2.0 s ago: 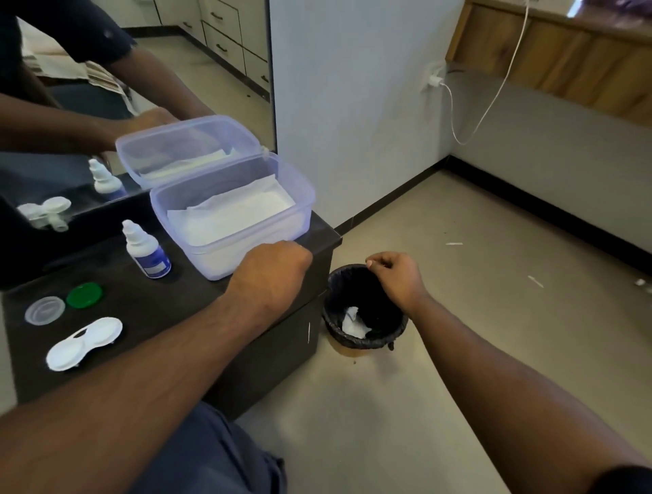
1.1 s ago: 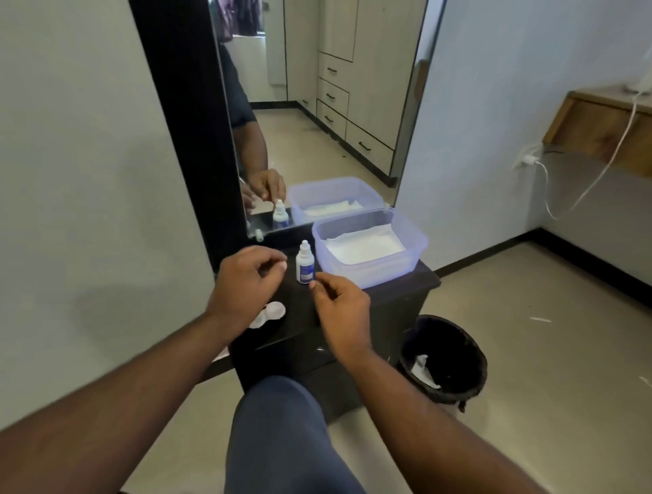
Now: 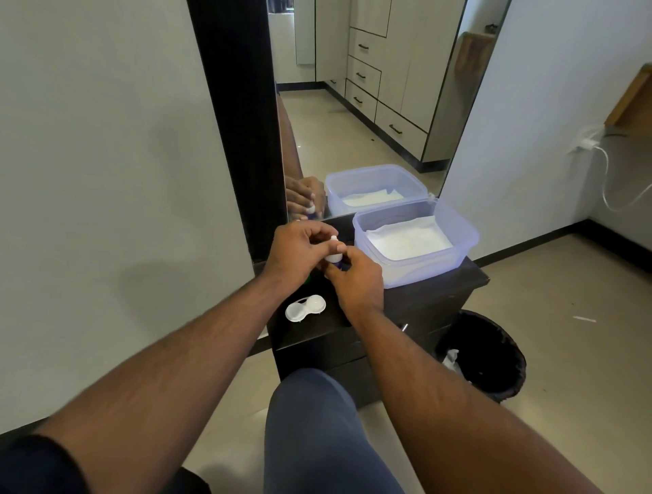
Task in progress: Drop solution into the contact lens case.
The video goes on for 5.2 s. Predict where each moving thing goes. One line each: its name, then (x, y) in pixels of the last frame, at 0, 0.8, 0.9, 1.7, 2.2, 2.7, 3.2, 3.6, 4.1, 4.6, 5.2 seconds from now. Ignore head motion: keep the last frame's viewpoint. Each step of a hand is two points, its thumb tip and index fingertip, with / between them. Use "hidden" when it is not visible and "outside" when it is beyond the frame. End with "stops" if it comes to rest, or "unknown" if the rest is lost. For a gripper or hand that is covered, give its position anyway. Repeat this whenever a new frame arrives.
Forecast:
white solution bottle with blue label: (334, 256) (332, 256) (332, 256) (336, 259) (325, 268) (321, 266) (312, 267) (304, 276) (306, 277) (306, 278) (319, 267)
small white bottle cap: (334, 240) (329, 221) (320, 219) (286, 261) stops
left hand: (341, 244)/(338, 232) (333, 226)/(331, 217) (323, 223)/(321, 214) (279, 258)/(280, 254) (303, 323)/(285, 293) (300, 326)/(285, 296) (298, 323)/(286, 298) stops
right hand: (323, 259)/(331, 250) (320, 259)/(332, 253) (319, 260)/(331, 253) (322, 270)/(333, 258) (311, 283)/(316, 255) (311, 272)/(311, 260) (303, 268)/(302, 261) (292, 281)/(293, 272) (293, 284)/(293, 275) (293, 284)/(293, 277) (310, 268)/(308, 260)

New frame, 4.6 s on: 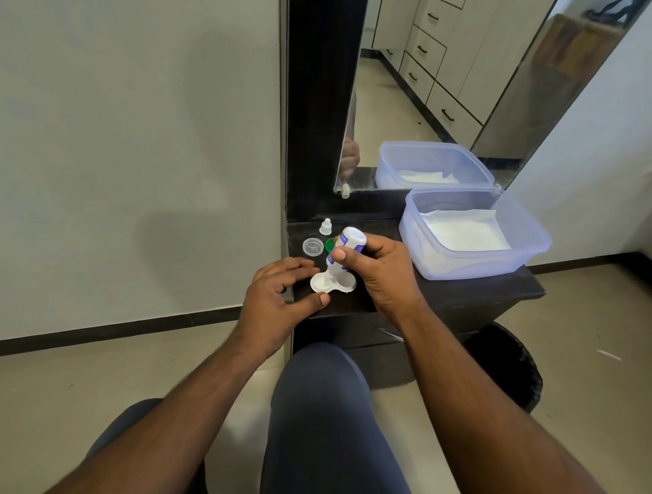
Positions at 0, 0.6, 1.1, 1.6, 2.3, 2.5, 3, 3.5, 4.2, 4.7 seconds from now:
white solution bottle with blue label: (346, 249) (363, 239) (348, 248) (350, 247) (358, 243) (354, 245) (348, 248) (352, 248) (368, 230) (369, 244)
right hand: (333, 252)/(333, 245) (356, 238)/(354, 229) (335, 252)/(336, 244) (340, 250)/(339, 244) (354, 242)/(351, 233) (345, 247)/(346, 237) (335, 249)/(337, 244) (341, 246)/(342, 240) (366, 220)/(360, 216) (363, 236)/(360, 231)

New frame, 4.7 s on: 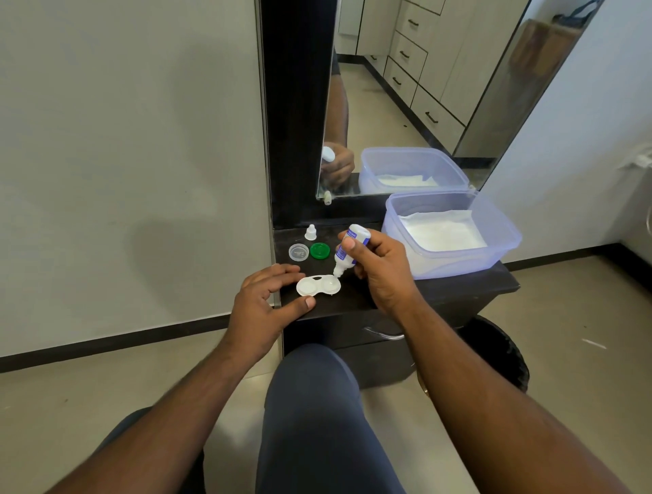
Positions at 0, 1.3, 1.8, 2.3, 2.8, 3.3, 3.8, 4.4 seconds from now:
left hand: (310, 298)/(304, 271) (309, 299)/(304, 272) (310, 298)/(304, 272) (309, 298)/(303, 271) (310, 298)/(302, 272) (310, 298)/(302, 271) (310, 299)/(303, 272) (298, 224)/(292, 209)
right hand: (344, 240)/(342, 235) (350, 235)/(348, 233) (340, 243)/(343, 239) (343, 241)/(346, 235) (348, 237)/(351, 232) (346, 240)/(349, 235) (349, 239)/(350, 235) (338, 255)/(354, 241)

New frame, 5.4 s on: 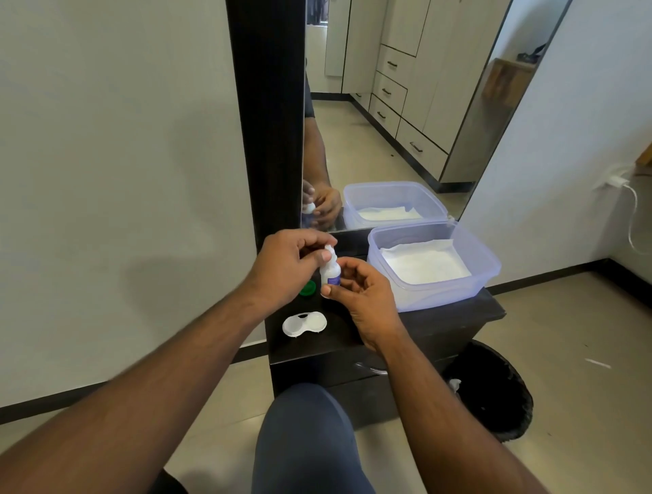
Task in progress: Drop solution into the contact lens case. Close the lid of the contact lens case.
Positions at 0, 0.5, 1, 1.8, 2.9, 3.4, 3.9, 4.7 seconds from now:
white solution bottle with blue label: (330, 273) (328, 277) (327, 274) (333, 272) (335, 269) (334, 264) (341, 263) (334, 270)
small white bottle cap: (329, 252) (327, 251) (323, 250) (332, 249) (334, 247) (334, 241) (345, 249) (338, 253)
clear lens case lid: (284, 291) (284, 291) (284, 291) (284, 291) (284, 291) (284, 291) (284, 291) (268, 279)
left hand: (328, 249)/(336, 236) (331, 251)/(333, 240) (339, 248)/(322, 253) (307, 242)/(309, 231) (344, 252)/(339, 245) (343, 245)/(337, 235) (295, 271)/(298, 251) (275, 284)/(278, 270)
right hand: (322, 290)/(330, 262) (322, 288)/(327, 263) (319, 289)/(328, 262) (323, 286)/(334, 259) (324, 279)/(330, 269) (326, 275)/(334, 261) (331, 275)/(340, 262) (316, 319)/(315, 294)

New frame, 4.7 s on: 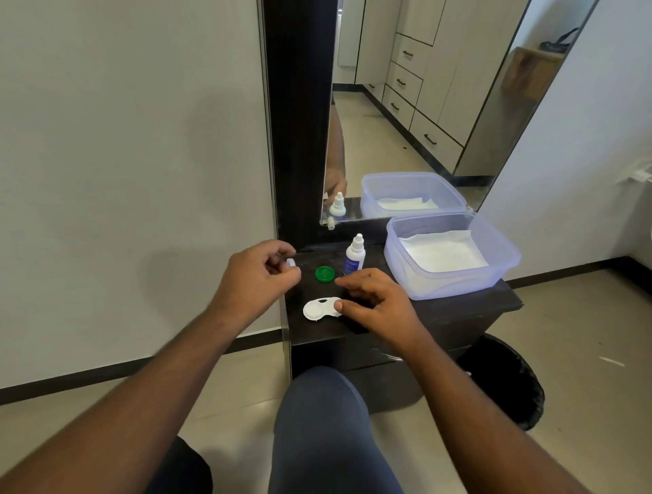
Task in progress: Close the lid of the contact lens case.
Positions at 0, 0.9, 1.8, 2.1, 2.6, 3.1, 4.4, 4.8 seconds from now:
clear lens case lid: (290, 264) (312, 308) (310, 309) (311, 309) (311, 309) (312, 309) hidden hidden
green lens case lid: (325, 274) (325, 274) (325, 274) (325, 274) (325, 274) (325, 274) (346, 297) (360, 292)
left hand: (297, 269)/(300, 256) (321, 316)/(314, 299) (304, 316)/(311, 296) (329, 320)/(318, 301) (325, 308)/(315, 298) (324, 311)/(320, 298) (314, 311)/(307, 297) (316, 312)/(309, 300)
right hand: (336, 303)/(335, 280) (330, 318)/(330, 294) (329, 317)/(328, 292) (330, 315)/(328, 292) (330, 315)/(329, 294) (329, 317)/(329, 293) (344, 305)/(349, 297) (349, 303)/(344, 277)

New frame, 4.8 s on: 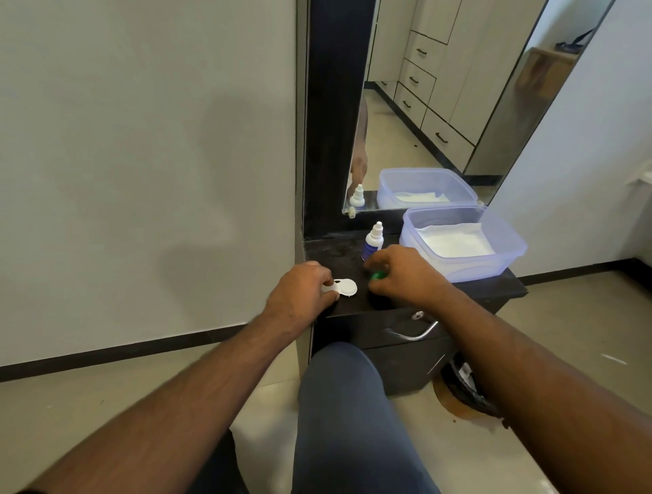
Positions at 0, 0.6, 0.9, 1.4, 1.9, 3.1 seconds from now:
green lens case lid: (377, 276) (348, 281) (348, 284) stops
right hand: (369, 284)/(364, 262) (354, 294)/(357, 285) (350, 295)/(343, 274) (342, 299)/(349, 280) (349, 299)/(339, 271) (340, 297)/(345, 280)

